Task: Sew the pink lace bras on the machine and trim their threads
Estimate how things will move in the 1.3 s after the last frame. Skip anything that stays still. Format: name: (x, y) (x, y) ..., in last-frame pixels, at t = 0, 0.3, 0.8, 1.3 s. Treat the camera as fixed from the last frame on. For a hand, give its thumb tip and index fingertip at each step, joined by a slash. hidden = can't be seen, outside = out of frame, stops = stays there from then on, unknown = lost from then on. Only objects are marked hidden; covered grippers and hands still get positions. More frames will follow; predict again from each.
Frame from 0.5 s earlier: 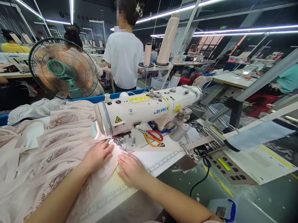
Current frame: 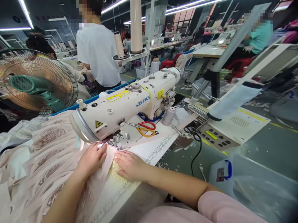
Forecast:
pink lace bra: (70, 180) (72, 182) (69, 178) (66, 172)
left hand: (105, 152)/(107, 145) (112, 166)/(115, 156) (102, 161)/(111, 154) (101, 156)/(109, 150)

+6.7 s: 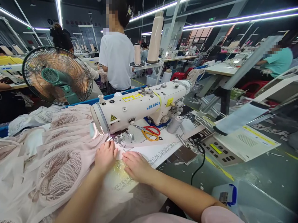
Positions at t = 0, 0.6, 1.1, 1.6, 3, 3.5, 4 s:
pink lace bra: (65, 172) (66, 170) (62, 167) (63, 168) (76, 186) (89, 192) (80, 183)
left hand: (115, 148)/(113, 142) (115, 162)/(120, 154) (109, 156)/(117, 152) (103, 154)/(116, 151) (81, 176)/(93, 160) (49, 164)/(59, 165) unknown
right hand: (124, 169)/(121, 160) (123, 166)/(120, 156) (123, 167)/(121, 157) (124, 167)/(122, 158) (102, 217)/(102, 210) (131, 173)/(131, 176) (116, 159)/(115, 158)

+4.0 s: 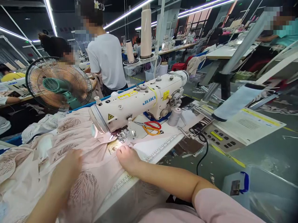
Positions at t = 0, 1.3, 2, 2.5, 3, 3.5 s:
pink lace bra: (88, 180) (85, 177) (85, 174) (78, 173) (75, 170) (71, 170)
right hand: (120, 155)/(119, 155) (123, 166)/(119, 156) (120, 164)/(116, 155) (124, 158)/(119, 154) (122, 164)/(118, 155) (122, 164)/(117, 154)

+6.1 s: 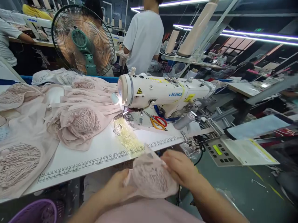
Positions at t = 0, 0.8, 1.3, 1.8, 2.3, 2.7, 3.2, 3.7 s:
pink lace bra: (150, 177) (87, 128) (83, 127) (82, 126) (83, 125) (84, 120) (85, 117) (86, 116)
left hand: (137, 189)/(139, 172) (104, 136)/(105, 130) (122, 128)/(122, 122) (124, 123)/(122, 119) (121, 129)/(126, 125) (118, 131)/(127, 128) (118, 125)/(126, 124) (117, 123)/(125, 123)
right hand: (165, 165)/(159, 166) (120, 125)/(119, 125) (131, 144)/(128, 138) (129, 143)/(128, 136) (123, 140)/(123, 131) (125, 140)/(124, 134) stops

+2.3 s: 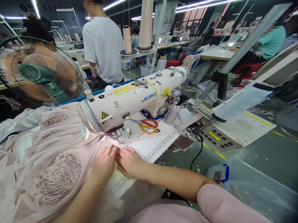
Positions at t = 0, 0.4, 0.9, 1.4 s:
pink lace bra: (61, 178) (58, 174) (57, 170) (59, 167)
left hand: (111, 155)/(115, 147) (108, 159)/(117, 151) (106, 153)/(115, 147) (104, 150)/(113, 145)
right hand: (116, 168)/(113, 157) (118, 167)/(116, 160) stops

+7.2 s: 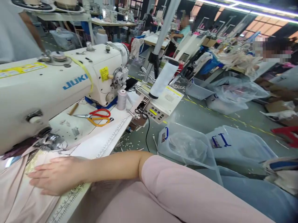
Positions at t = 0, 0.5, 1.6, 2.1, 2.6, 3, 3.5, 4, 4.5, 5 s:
pink lace bra: (21, 198) outside outside outside outside outside outside outside outside outside
right hand: (40, 189)/(31, 181) (39, 195)/(34, 186) (65, 185)/(56, 177) (68, 182)/(59, 179) (67, 186)/(57, 177) (67, 187)/(57, 176) (66, 185)/(58, 176) (64, 183)/(57, 174) stops

